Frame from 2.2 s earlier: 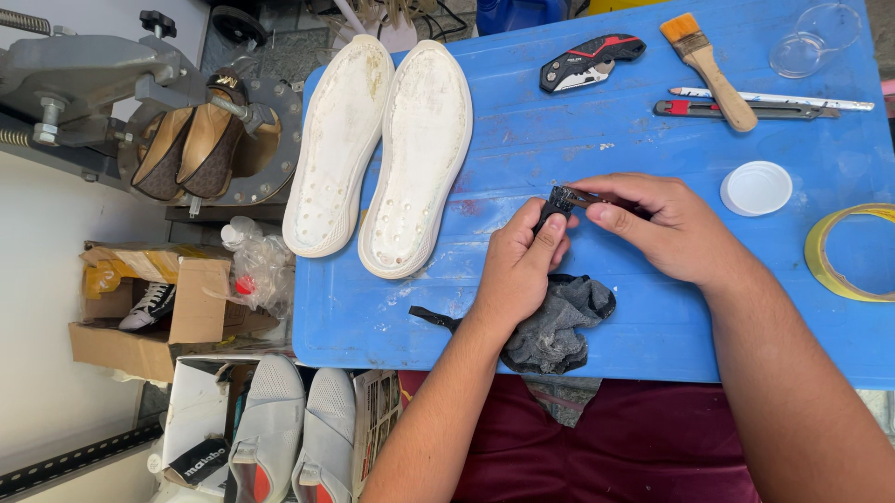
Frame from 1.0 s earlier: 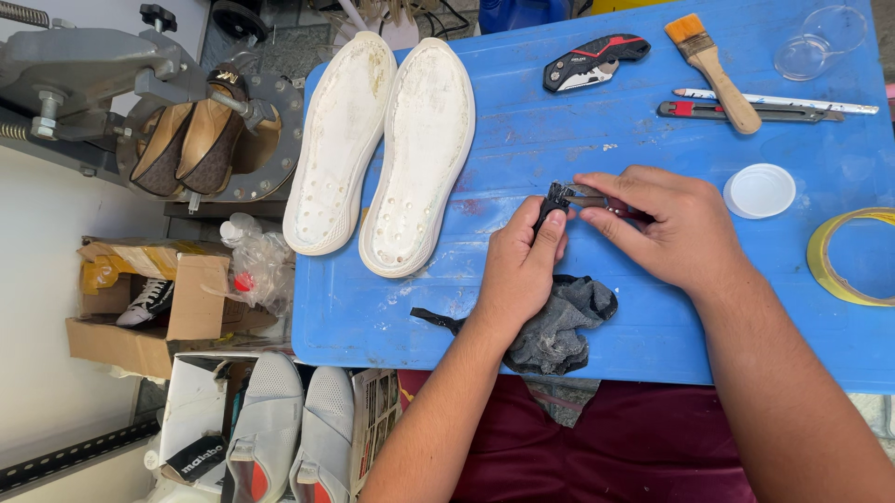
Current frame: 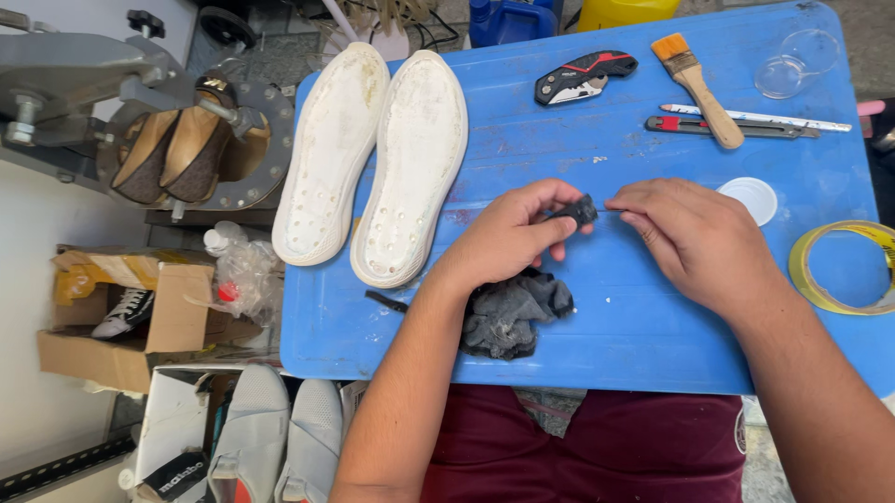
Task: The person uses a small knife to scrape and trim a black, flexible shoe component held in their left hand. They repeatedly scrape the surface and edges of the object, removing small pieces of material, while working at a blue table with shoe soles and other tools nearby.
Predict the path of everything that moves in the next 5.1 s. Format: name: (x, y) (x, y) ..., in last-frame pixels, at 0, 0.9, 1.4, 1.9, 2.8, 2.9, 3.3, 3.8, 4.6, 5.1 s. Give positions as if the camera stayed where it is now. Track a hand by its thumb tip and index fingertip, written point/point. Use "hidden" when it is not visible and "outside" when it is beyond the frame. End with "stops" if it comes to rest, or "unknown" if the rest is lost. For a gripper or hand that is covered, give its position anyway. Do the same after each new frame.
small flat black brush-like piece: (571, 214) (576, 239) (577, 239) (576, 232) (575, 233) (576, 234) (579, 231) (572, 215) stops
red-handled thread snips: hidden (619, 233) (611, 237) (633, 234) (636, 242) (633, 244) (662, 220) (627, 218) (688, 186) (627, 218)
left hand: (571, 226)/(582, 211) (580, 251)/(593, 238) (579, 253)/(595, 238) (577, 246)/(592, 230) (585, 244)/(589, 222) (585, 244)/(589, 222) (592, 240)/(596, 219) (587, 220)/(587, 197) (593, 218)/(582, 201) (594, 216)/(590, 194)
right hand: (621, 220)/(617, 201) (614, 246)/(619, 224) (608, 245)/(608, 227) (609, 239)/(611, 224) (603, 230)/(614, 223) (605, 229)/(617, 225) (651, 218)/(657, 206) (610, 229)/(626, 199) (668, 177)/(675, 167) (603, 222)/(616, 194)

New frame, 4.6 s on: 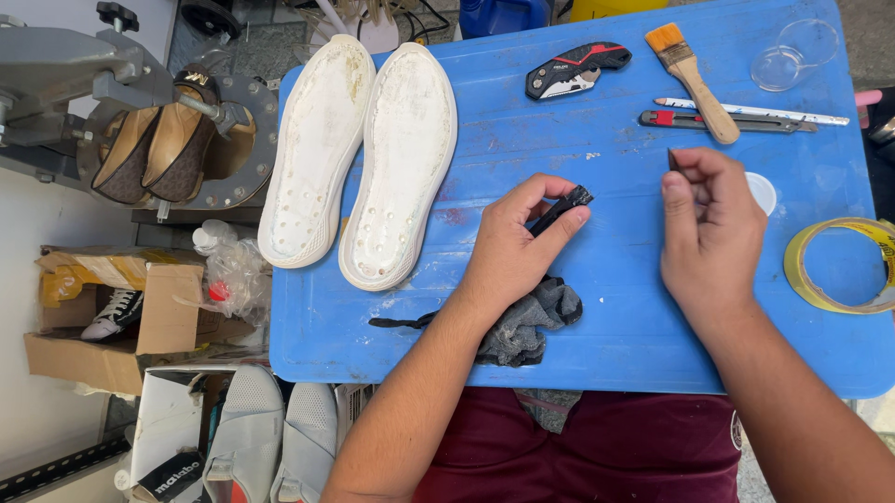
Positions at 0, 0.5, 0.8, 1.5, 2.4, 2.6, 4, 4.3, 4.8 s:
small flat black brush-like piece: (561, 210) (566, 208) (569, 208) (571, 206) (569, 208) (569, 209) (544, 193) (584, 182) (634, 197)
red-handled thread snips: (685, 182) (622, 215) (626, 217) (629, 220) (626, 223) (626, 225) (622, 220) (619, 234) (619, 234)
left hand: (588, 216)/(576, 197) (588, 214)/(585, 190) (590, 217)/(586, 193) (591, 213)/(591, 190) (588, 214)/(589, 191) (588, 214)/(590, 191) (572, 183)/(574, 207) (610, 182)/(619, 156) (594, 147)/(598, 142)
right hand: (665, 173)/(671, 161) (597, 220)/(611, 191) (601, 220)/(610, 194) (601, 220)/(615, 197) (598, 222)/(611, 197) (597, 222)/(609, 201) (602, 223)/(605, 196) (585, 247)/(599, 192) (647, 208)/(637, 202)

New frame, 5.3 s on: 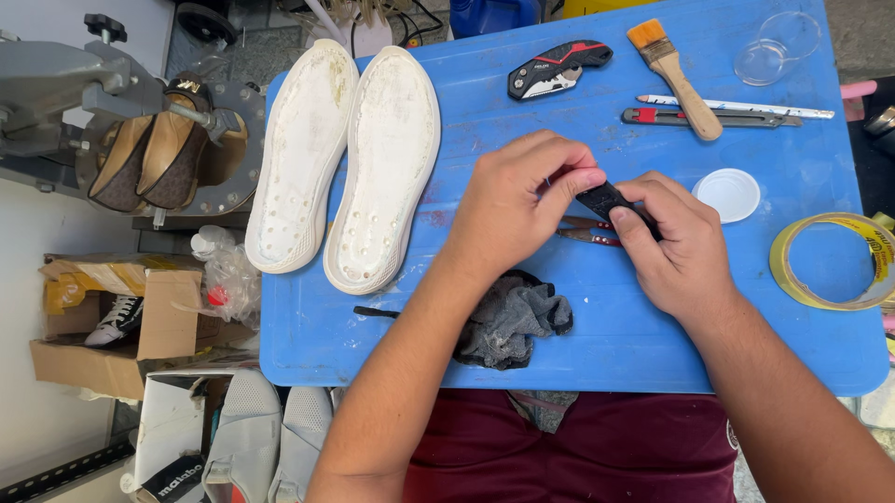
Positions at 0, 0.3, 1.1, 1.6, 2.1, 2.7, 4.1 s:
small flat black brush-like piece: (613, 204) (611, 202) (616, 192) (527, 158) (568, 211) (566, 211) (560, 227)
red-handled thread snips: (600, 232) (600, 232) (600, 232) (599, 232) (626, 210) (620, 223) (634, 211)
left hand: (596, 177)/(588, 171) (544, 120)/(559, 124) (601, 206)/(604, 174) (548, 167)/(544, 149) (576, 216)/(567, 222) (576, 219)/(561, 233) (558, 232)/(540, 252)
right hand: (619, 214)/(610, 199) (623, 214)/(613, 206) (622, 206)/(619, 193) (582, 253)/(586, 220) (607, 208)/(614, 201) (592, 217)/(592, 203) (616, 226)/(640, 194)

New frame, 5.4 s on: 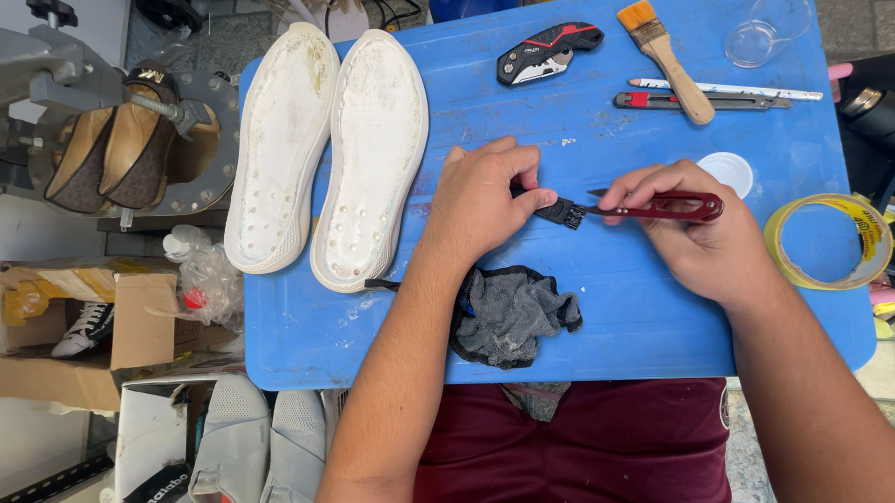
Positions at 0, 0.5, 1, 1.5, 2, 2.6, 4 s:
right hand: (632, 218)/(633, 201) (602, 227)/(614, 213) (607, 229)/(620, 213) (628, 220)/(647, 211) (609, 217)/(624, 206) stops

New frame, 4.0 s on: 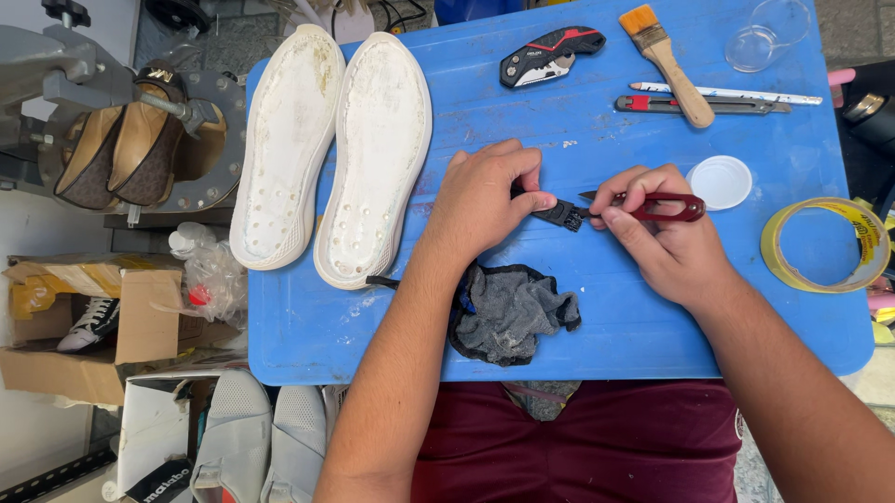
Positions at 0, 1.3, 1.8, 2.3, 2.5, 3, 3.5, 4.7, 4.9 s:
small flat black brush-like piece: (557, 212) (594, 196) (587, 196) (597, 201) (602, 205) (619, 188) (631, 190) (621, 183) (617, 196)
red-handled thread snips: (646, 207) (620, 193) stops
left hand: (557, 204)/(523, 196) (596, 213)/(589, 188) (575, 203)/(573, 188) (587, 212)/(585, 194) (590, 207)/(588, 198) (591, 196)/(587, 166) (585, 202)/(580, 185) (581, 167)/(574, 159) (560, 159)/(554, 162)
right hand: (612, 215)/(628, 204) (624, 188)/(640, 180) (668, 177)/(659, 197) (634, 192)/(633, 191) (655, 189)/(650, 195) (619, 217)/(639, 189) (619, 208)/(644, 209) (607, 207)/(626, 205) (614, 206)/(622, 195)

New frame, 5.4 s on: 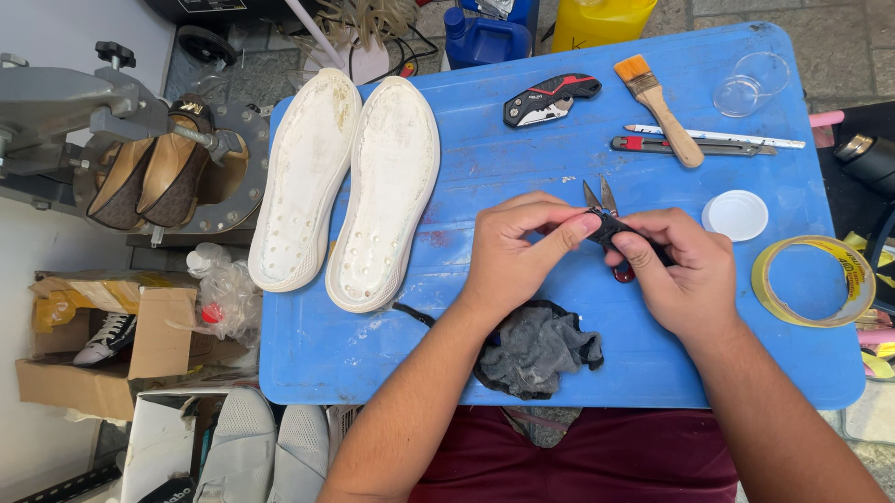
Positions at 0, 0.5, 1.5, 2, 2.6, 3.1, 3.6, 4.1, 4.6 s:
left hand: (588, 226)/(589, 218) (497, 167)/(497, 177) (583, 219)/(570, 205) (508, 173)/(527, 186) (583, 210)/(569, 204) (583, 214)/(572, 201) (571, 213)/(562, 211) (584, 217)/(561, 213) (572, 222)/(565, 217)
right hand: (621, 239)/(623, 228) (618, 231)/(620, 225) (612, 235)/(618, 233) (615, 239)/(617, 237) (614, 237)/(614, 233) (609, 241)/(617, 232) (599, 244)/(618, 233) (606, 248)/(619, 242) (596, 253)/(616, 242)

